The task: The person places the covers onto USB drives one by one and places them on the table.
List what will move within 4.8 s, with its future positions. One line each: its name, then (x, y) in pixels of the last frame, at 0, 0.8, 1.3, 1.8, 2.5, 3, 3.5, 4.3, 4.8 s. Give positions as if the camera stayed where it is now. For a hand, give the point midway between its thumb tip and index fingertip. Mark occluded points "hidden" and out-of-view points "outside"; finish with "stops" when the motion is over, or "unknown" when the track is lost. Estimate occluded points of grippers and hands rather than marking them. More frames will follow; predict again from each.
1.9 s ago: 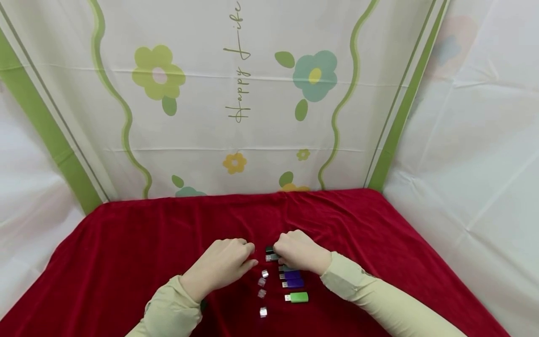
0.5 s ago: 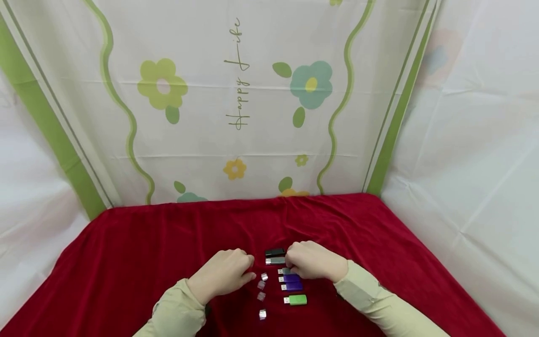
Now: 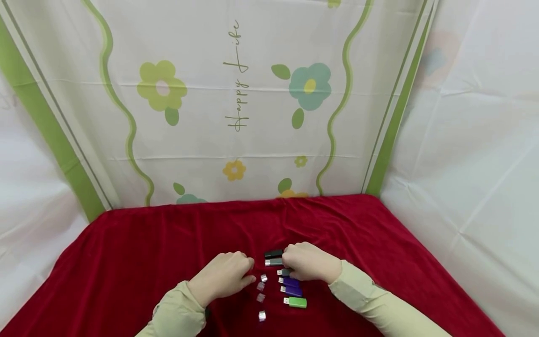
gray USB drive: (286, 272) (287, 269) (287, 257) (285, 257) (294, 246) (297, 243) stops
left hand: (248, 282) (249, 283) (249, 282) (249, 284) (261, 277) (265, 283) (261, 286) stops
right hand: (294, 275) (296, 273) (294, 264) (291, 264) (300, 253) (302, 250) stops

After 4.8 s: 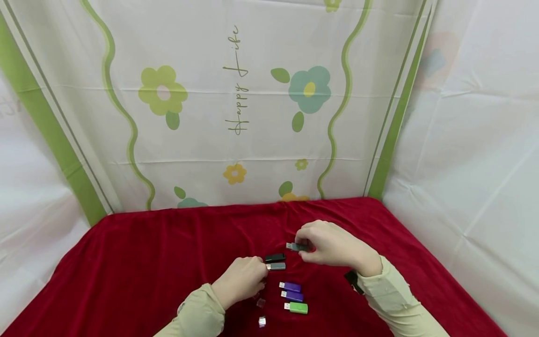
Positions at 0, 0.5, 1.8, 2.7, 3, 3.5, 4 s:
gray USB drive: (297, 247) (295, 249) (296, 248) (290, 245) (287, 249) stops
left hand: (259, 287) (259, 285) (264, 269) (274, 250) stops
right hand: (303, 254) (302, 256) (303, 255) (294, 254) (291, 256) (289, 256) (287, 254)

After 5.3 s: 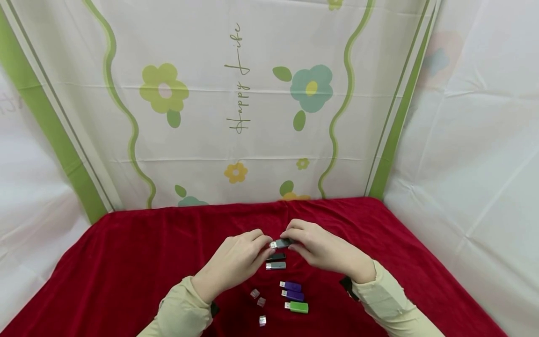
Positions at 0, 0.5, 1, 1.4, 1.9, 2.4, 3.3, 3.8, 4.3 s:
gray USB drive: (283, 243) (283, 243) (283, 243) (282, 244) (281, 245) (281, 250) (279, 259) (280, 272) (279, 273)
clear USB cap: (273, 244) (274, 244) (273, 244) (272, 244) (273, 246) (273, 251) (271, 260) (272, 273) (271, 274)
left hand: (271, 252) (271, 252) (271, 251) (270, 250) (269, 252) (269, 256) (257, 270) (255, 274) (255, 275)
right hand: (286, 248) (287, 248) (286, 249) (286, 250) (285, 251) (285, 256) (285, 265) (287, 276) (285, 279)

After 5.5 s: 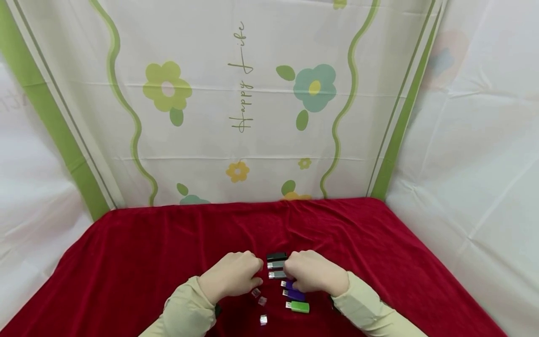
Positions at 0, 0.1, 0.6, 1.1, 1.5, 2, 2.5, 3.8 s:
purple USB drive: (289, 285) (288, 285) (289, 284) (290, 280) (296, 265) (297, 264) hidden (297, 260)
left hand: (256, 284) (256, 285) (255, 285) (253, 293) (252, 295) (253, 298) (257, 302) (262, 289)
right hand: (299, 284) (298, 285) (297, 287) (299, 285) (304, 271) (305, 270) unknown

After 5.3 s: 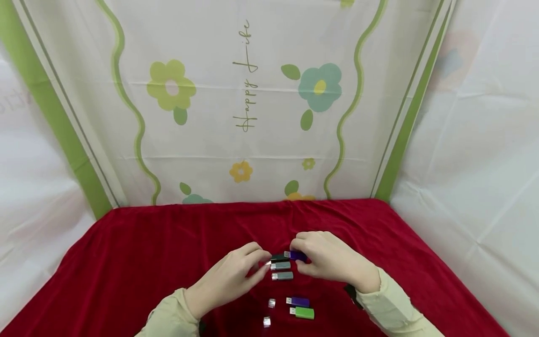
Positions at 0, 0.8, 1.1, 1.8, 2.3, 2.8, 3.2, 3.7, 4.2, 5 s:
purple USB drive: (296, 256) (290, 259) (289, 260) (287, 264) (286, 265) (284, 263) stops
right hand: (298, 263) (293, 266) (292, 268) (288, 270) (286, 272) (285, 269) stops

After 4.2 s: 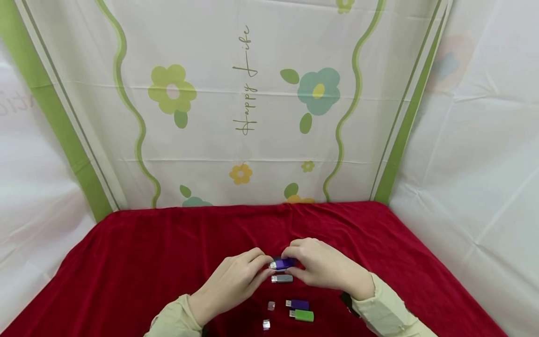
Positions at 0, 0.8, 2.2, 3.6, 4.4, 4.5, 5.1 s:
purple USB drive: (284, 264) (283, 262) (281, 267) (288, 273) (284, 286) stops
clear USB cap: (274, 265) (272, 264) (271, 268) (278, 273) (276, 289) stops
left hand: (272, 271) (271, 271) (270, 274) (266, 277) stops
right hand: (286, 271) (286, 269) (285, 273) (297, 280) (293, 292) stops

